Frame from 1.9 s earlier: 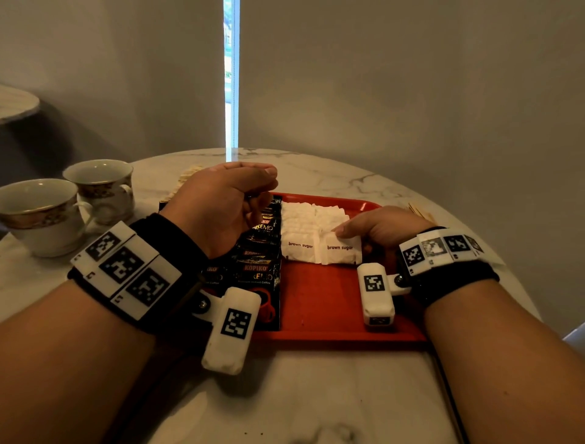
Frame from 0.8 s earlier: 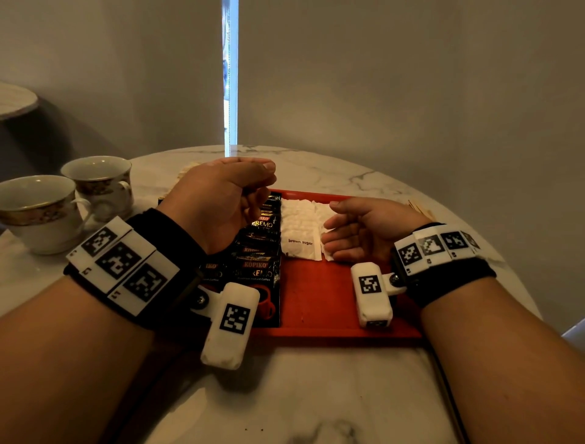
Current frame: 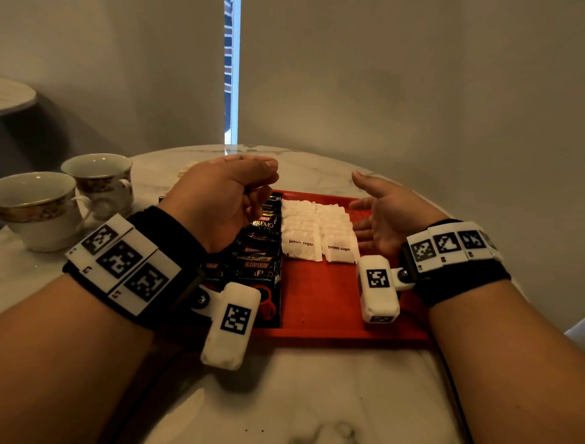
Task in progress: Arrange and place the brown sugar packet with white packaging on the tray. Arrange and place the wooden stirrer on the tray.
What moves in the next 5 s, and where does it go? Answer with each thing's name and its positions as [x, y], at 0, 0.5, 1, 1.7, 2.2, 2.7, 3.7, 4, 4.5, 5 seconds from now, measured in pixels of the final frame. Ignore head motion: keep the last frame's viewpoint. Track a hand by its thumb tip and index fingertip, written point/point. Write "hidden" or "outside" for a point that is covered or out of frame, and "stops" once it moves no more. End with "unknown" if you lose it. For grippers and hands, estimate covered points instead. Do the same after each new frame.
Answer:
bundle of wooden stirrers: hidden hidden hidden hidden [419, 226] [419, 226] [396, 211] [396, 212] [407, 210] [413, 202]
left hand: [273, 167]/[275, 165] [272, 167]/[275, 165] [274, 169]/[276, 167] [280, 163]/[284, 165] [348, 231]/[353, 238] [305, 184]/[315, 192] [296, 170]/[306, 179] [293, 170]/[305, 178] [293, 173]/[304, 180] [295, 179]/[305, 184]
right hand: [348, 179]/[345, 213] [356, 173]/[345, 203] [362, 166]/[344, 196] [380, 177]/[376, 199] [432, 271]/[436, 276] [416, 202]/[433, 205] [377, 230]/[422, 238] [388, 234]/[422, 232] [404, 234]/[423, 223] [415, 218]/[425, 212]

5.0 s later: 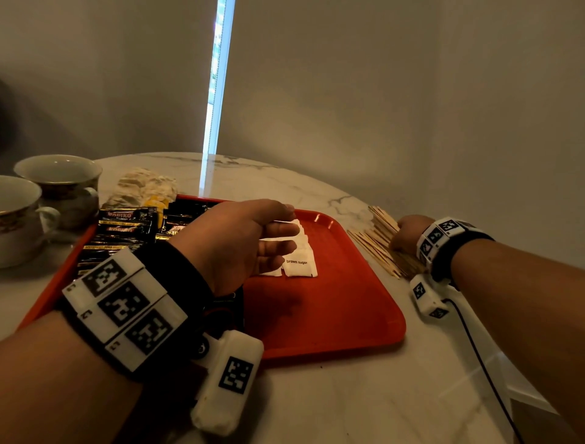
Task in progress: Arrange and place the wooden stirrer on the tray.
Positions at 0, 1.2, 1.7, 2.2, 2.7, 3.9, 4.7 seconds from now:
bundle of wooden stirrers: [391, 233] [282, 215] [268, 207] [284, 220] [267, 195] [269, 206] [350, 321]
left hand: [290, 208]/[298, 212] [287, 185]/[292, 202] [273, 178]/[282, 181] [290, 163]/[284, 182] [271, 143]/[269, 162] [296, 164]/[287, 191] [365, 291]/[360, 306]
right hand: [389, 246]/[398, 240] [273, 237]/[257, 218] [259, 257]/[259, 231] [280, 264]/[268, 245] [290, 242]/[285, 231] [285, 246]/[269, 254] [362, 171]/[325, 192]

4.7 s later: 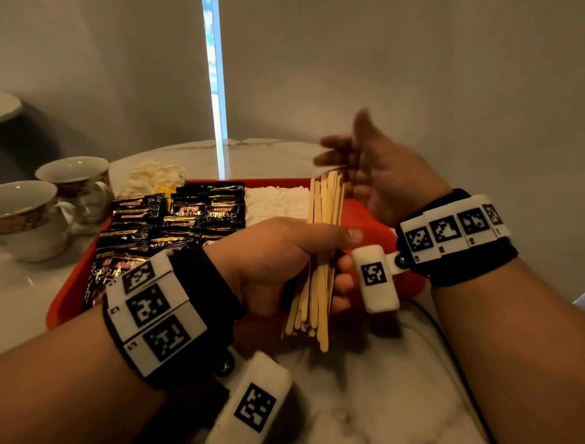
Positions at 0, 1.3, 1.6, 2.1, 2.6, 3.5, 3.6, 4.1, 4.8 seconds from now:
bundle of wooden stirrers: [318, 259] [310, 262] [310, 263] [314, 219] [287, 182] [317, 191] [317, 191] [326, 189] [307, 175]
left hand: [361, 239]/[356, 254] [361, 232]/[343, 241] [364, 239]/[347, 248] [324, 161]/[335, 197] [183, 109]/[234, 120] [315, 158]/[331, 217] [314, 153]/[328, 214] [321, 164]/[327, 220] [299, 142]/[320, 195]
right hand: [347, 113]/[318, 148] [371, 102]/[312, 135] [331, 133]/[289, 171] [306, 164]/[331, 170] [311, 129]/[323, 150] [322, 135]/[345, 145] [321, 135]/[343, 144] [386, 83]/[343, 111] [347, 107]/[311, 126]

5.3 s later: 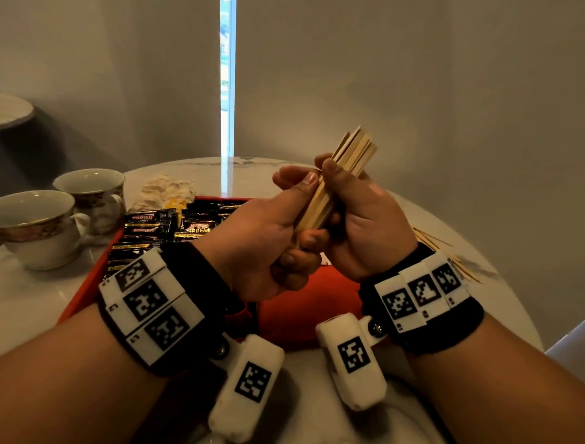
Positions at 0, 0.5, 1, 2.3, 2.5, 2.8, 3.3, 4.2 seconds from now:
bundle of wooden stirrers: [322, 200] [349, 180] [348, 182] [313, 216] [314, 219] [315, 220] [338, 183] [306, 237]
left hand: [312, 170]/[336, 220] [299, 181]/[341, 224] [296, 178]/[349, 217] [298, 138]/[324, 164] [305, 164]/[327, 169] [301, 151]/[318, 171] [268, 167]/[332, 198] [295, 160]/[323, 173]
right hand: [329, 164]/[309, 167] [342, 158]/[338, 160] [328, 161]/[329, 161] [277, 242]/[275, 227] [282, 236]/[280, 226] [279, 229]/[286, 224] [310, 163]/[311, 170] [285, 250]/[287, 257]

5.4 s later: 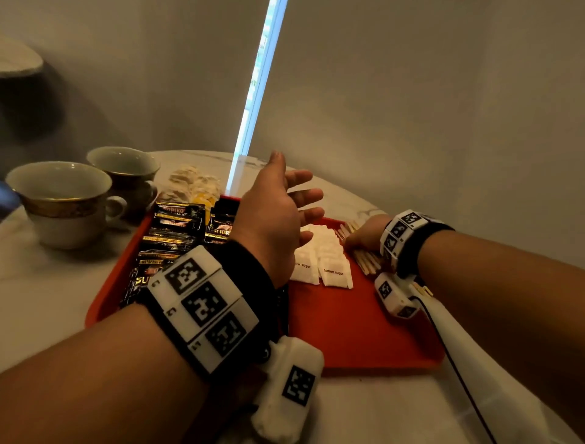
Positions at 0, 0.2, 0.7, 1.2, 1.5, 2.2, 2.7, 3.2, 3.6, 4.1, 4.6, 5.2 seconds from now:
bundle of wooden stirrers: [423, 288] [423, 288] [423, 288] [423, 288] [423, 288] [423, 288] [423, 277] [418, 273] [417, 267] [416, 269] [425, 264] [412, 233]
left hand: [277, 151]/[320, 173] [276, 150]/[317, 173] [279, 151]/[319, 175] [279, 155]/[321, 178] [282, 156]/[321, 181] [280, 155]/[321, 180] [278, 158]/[319, 183] [279, 158]/[321, 185] [278, 158]/[322, 186] [280, 158]/[323, 186] [281, 159]/[322, 186] [382, 210]/[365, 208]
right hand: [339, 243]/[362, 238] [345, 233]/[367, 235] [345, 254]/[361, 247] [353, 273]/[340, 241] [361, 273]/[350, 238] [408, 238]/[412, 238] [411, 262]/[443, 273] [404, 280]/[430, 278] [408, 279]/[423, 277] [410, 281]/[420, 278] [416, 276]/[422, 276] [330, 247]/[322, 236]

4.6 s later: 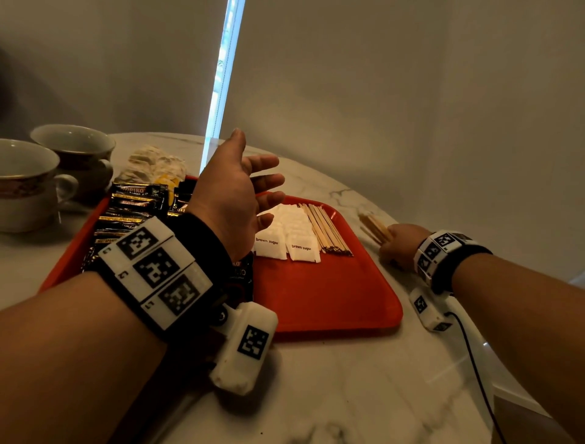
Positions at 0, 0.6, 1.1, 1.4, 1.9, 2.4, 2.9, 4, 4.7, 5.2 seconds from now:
bundle of wooden stirrers: [384, 234] [339, 184] [341, 188] [363, 194] [333, 183] [278, 154] [318, 167] [351, 180] [384, 286] [359, 292]
left hand: [238, 132]/[283, 161] [334, 179]/[323, 180] [310, 164]/[311, 169] [317, 166]/[312, 162] [280, 122]/[281, 150] [237, 96]/[242, 122] [269, 119]/[272, 134] [302, 145]/[300, 160] [354, 253]/[348, 253] [356, 276]/[350, 278]
right hand: [381, 249]/[387, 249] [290, 219]/[282, 208] [291, 240]/[277, 215] [298, 226]/[291, 220] [328, 186]/[304, 208] [327, 186]/[304, 225] [315, 190]/[286, 208] [357, 155]/[313, 175] [333, 183]/[318, 182] [385, 154]/[321, 176]

